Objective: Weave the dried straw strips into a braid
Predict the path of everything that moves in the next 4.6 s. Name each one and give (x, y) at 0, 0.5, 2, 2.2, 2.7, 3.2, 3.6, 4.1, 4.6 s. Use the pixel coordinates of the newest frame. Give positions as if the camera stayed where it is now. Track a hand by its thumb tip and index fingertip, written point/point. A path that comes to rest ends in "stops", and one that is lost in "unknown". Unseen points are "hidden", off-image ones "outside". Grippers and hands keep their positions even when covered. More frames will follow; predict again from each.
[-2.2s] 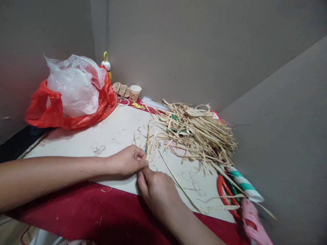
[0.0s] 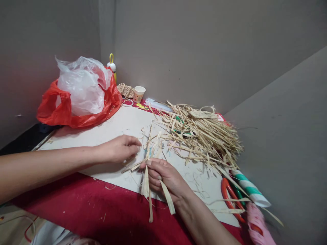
left hand: (143, 153)/(142, 154) (142, 162)/(145, 172) (153, 162)/(145, 166) (155, 160)/(146, 167) (147, 163)/(145, 171) (145, 172)/(149, 176) (144, 183)/(148, 180) (144, 165)/(141, 173) (143, 164)/(142, 174)
right hand: (145, 161)/(141, 166) (144, 163)/(144, 173) (148, 182)/(160, 204) (156, 156)/(152, 163) (146, 161)/(154, 173) (145, 163)/(154, 175) (143, 164)/(148, 175) (144, 162)/(155, 176) (144, 165)/(144, 176)

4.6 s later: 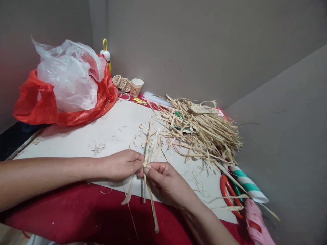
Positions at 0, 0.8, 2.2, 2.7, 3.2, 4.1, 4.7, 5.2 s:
braid of dried straw strips: (146, 163) (146, 159) (143, 157) (144, 157) (145, 157) (145, 159) (146, 157) (144, 155)
long straw strip: hidden (151, 202) (185, 218) (169, 202) (167, 202) (172, 201) (158, 199) (155, 195)
left hand: (141, 166)/(141, 177) (147, 164)/(138, 166) (143, 162)/(134, 162) (147, 162)/(138, 166) (148, 164)/(140, 168) (147, 163)/(141, 168) (148, 163)/(142, 170) (148, 161)/(140, 168)
right hand: (143, 168)/(143, 179) (174, 165)/(175, 182) (168, 172)/(169, 177) (154, 172)/(156, 170) (146, 167)/(146, 162) (145, 166)/(149, 167) (149, 163)/(148, 159) (150, 152)/(153, 158)

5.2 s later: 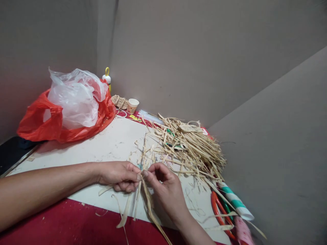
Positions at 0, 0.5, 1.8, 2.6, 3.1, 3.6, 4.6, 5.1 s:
braid of dried straw strips: (142, 173) (142, 174) (142, 176) (144, 177) (144, 177) (144, 178) (144, 181) (145, 177)
long straw strip: (153, 216) (151, 200) (155, 219) (163, 219) (170, 236) (174, 239) hidden hidden
left hand: (145, 180)/(138, 186) (145, 179)/(137, 185) (145, 180)/(138, 187) (149, 182)/(138, 195) (145, 182)/(136, 190) (144, 184)/(143, 197) (148, 183)/(142, 193) (148, 184)/(136, 191)
right hand: (147, 170)/(150, 176) (146, 203)/(148, 186) (144, 181)/(147, 184) (144, 177)/(148, 187) (143, 181)/(149, 198) (145, 184)/(144, 201) (133, 218)/(145, 225) (143, 180)/(143, 198)

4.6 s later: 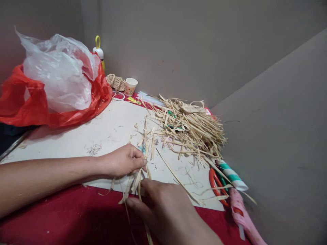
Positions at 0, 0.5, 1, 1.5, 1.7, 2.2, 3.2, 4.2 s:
left hand: (149, 163)/(142, 173) (149, 165)/(137, 172) (137, 166)/(138, 176) (143, 180)/(147, 186) (142, 181)/(146, 183) (137, 176)/(138, 175) (146, 168)/(141, 182) (147, 173)/(139, 180)
right hand: (135, 196)/(146, 201) (144, 161)/(144, 178) (140, 159)/(140, 177) (140, 163)/(150, 183) (141, 165)/(149, 186) (143, 167)/(138, 173) (143, 167)/(140, 180) (141, 185)/(141, 194)

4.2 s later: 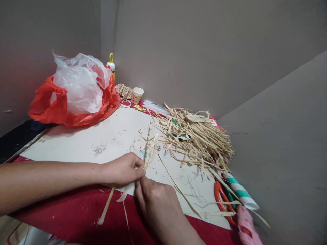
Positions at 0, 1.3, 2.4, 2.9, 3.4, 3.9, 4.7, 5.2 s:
thin tapered straw strip: (178, 186) (170, 169) (170, 152) stops
wide flat straw strip: hidden hidden hidden hidden (205, 149) (198, 165) (209, 170) (164, 208)
right hand: (140, 185)/(140, 195) (175, 167)/(176, 171) (205, 130)/(201, 130) (210, 132)/(208, 134) (232, 114)/(231, 114) (225, 146)/(218, 144) (211, 142)/(207, 146) (147, 174)/(151, 186)

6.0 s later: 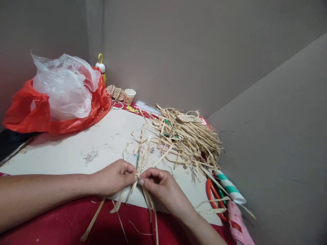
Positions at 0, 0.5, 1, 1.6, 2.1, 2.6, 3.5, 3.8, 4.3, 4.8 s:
wide flat straw strip: (154, 212) (155, 213) (156, 214) (154, 217) (153, 219) (148, 220) (149, 221) (150, 222) (154, 223) (131, 222)
left hand: (142, 180)/(133, 187) (142, 181)/(131, 186) (140, 180)/(131, 187) (132, 176)/(125, 180) (132, 178)/(127, 182) (137, 181)/(131, 187) (140, 181)/(131, 187) (144, 181)/(133, 189) (139, 176)/(134, 185) (142, 178)/(136, 190)
right hand: (138, 179)/(141, 182) (138, 178)/(143, 183) (138, 179)/(145, 183) (138, 176)/(143, 183) (140, 178)/(148, 188) (142, 177)/(153, 187) (142, 176)/(152, 191) (142, 178)/(153, 191) (143, 178)/(142, 192) (135, 184)/(139, 200)

